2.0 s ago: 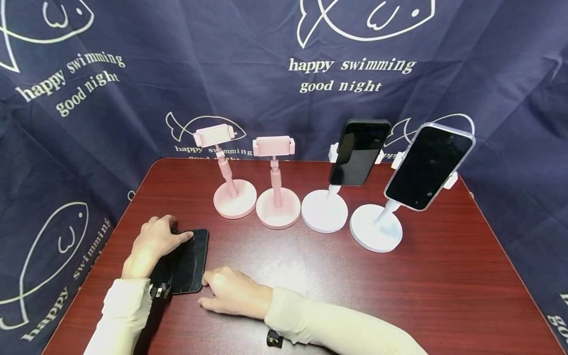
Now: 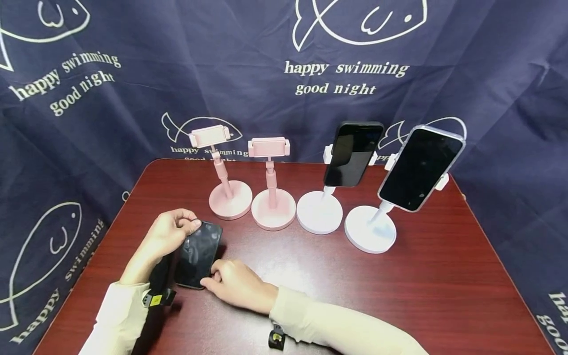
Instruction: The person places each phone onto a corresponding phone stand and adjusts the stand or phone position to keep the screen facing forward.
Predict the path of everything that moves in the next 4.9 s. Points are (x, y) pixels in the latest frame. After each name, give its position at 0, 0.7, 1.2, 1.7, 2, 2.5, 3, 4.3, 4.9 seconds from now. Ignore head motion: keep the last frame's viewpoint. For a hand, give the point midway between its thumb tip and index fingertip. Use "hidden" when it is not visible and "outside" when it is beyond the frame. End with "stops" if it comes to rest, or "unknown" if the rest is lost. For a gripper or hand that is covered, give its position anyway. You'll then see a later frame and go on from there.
black smartphone: (198, 254) (214, 226) (228, 208) (240, 204) (249, 202) (262, 196) (268, 194) (292, 174) (277, 152)
left hand: (202, 223) (206, 203) (227, 214) (238, 210) (247, 207) (259, 200) (268, 196) (242, 172) (236, 143)
right hand: (211, 280) (234, 242) (246, 227) (256, 218) (265, 206) (274, 205) (282, 200) (309, 186) (291, 161)

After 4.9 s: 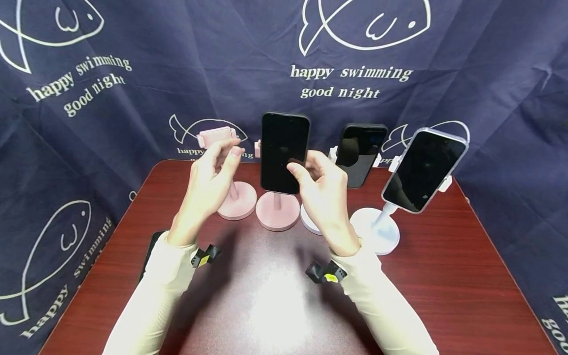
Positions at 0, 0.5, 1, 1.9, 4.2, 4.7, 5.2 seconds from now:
black smartphone: (284, 153) (282, 151) (277, 150) (271, 152) (234, 151) (265, 158) (266, 157)
pink phone stand: (278, 201) (278, 201) (275, 189) (280, 192) (265, 184) (276, 195) (273, 196)
left hand: (244, 144) (254, 140) (266, 145) (262, 148) (223, 158) (255, 152) (255, 155)
right hand: (297, 162) (294, 156) (289, 152) (282, 153) (321, 163) (291, 154) (287, 158)

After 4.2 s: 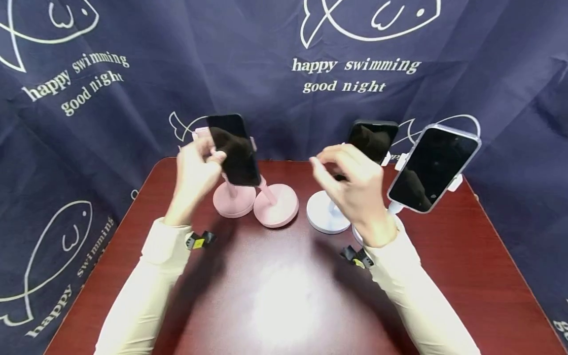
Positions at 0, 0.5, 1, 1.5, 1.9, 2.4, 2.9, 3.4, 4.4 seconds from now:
black smartphone: (234, 150) (266, 157) (267, 156) (268, 156) (269, 155) (269, 153) (274, 148) (274, 143) (275, 142)
pink phone stand: (264, 187) (275, 201) (274, 202) (275, 201) (275, 201) (275, 198) (275, 190) (276, 185) (277, 184)
left hand: (223, 157) (256, 150) (256, 153) (257, 152) (258, 152) (259, 151) (263, 147) (265, 139) (266, 146)
right hand: (324, 163) (292, 152) (289, 156) (297, 159) (297, 158) (295, 153) (298, 146) (299, 141) (300, 147)

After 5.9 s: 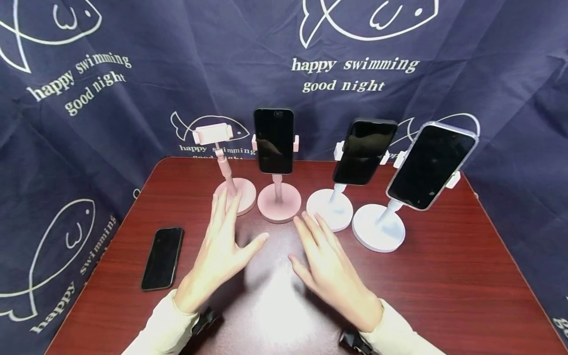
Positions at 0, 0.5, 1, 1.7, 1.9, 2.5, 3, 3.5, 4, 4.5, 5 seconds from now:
pink phone stand: (225, 171) (225, 171) (225, 171) (226, 170) (226, 170) (225, 175) (224, 182) stops
left hand: (256, 213) (220, 179) (209, 132) (209, 125) (211, 127) (211, 134) (210, 143) (208, 159) (191, 185) (174, 206) (162, 226)
right hand: (299, 237) (274, 239) (260, 225) (246, 216) (245, 220) (245, 228) (245, 237) (243, 243) (228, 250) (204, 284) (182, 303)

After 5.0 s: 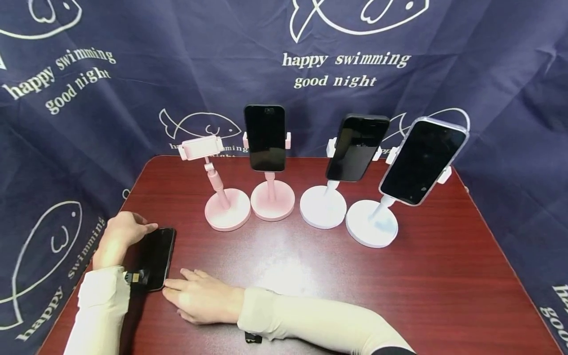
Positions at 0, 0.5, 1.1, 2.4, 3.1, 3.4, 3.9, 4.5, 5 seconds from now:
black smartphone: (155, 259) (154, 260) (158, 261) (199, 257) (203, 258) (202, 255) (205, 255) (204, 257) (207, 261)
left hand: (153, 227) (155, 232) (161, 233) (190, 227) (198, 229) (198, 230) (198, 232) (200, 231) (203, 230)
right hand: (175, 305) (172, 308) (179, 304) (227, 284) (227, 266) (222, 270) (220, 267) (222, 266) (227, 261)

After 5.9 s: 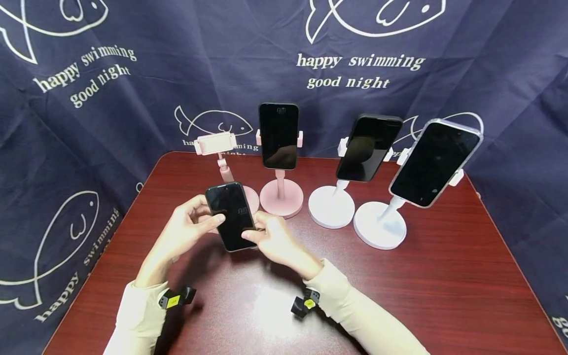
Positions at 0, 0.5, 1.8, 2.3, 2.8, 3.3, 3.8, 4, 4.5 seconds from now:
black smartphone: (232, 217) (239, 203) (244, 205) (249, 209) (251, 208) (250, 204) (244, 197) (244, 194) (236, 182)
left hand: (226, 213) (236, 212) (239, 212) (244, 215) (246, 214) (244, 212) (236, 202) (237, 198) (230, 186)
right hand: (247, 232) (256, 223) (261, 209) (264, 200) (264, 202) (265, 206) (261, 208) (261, 206) (255, 194)

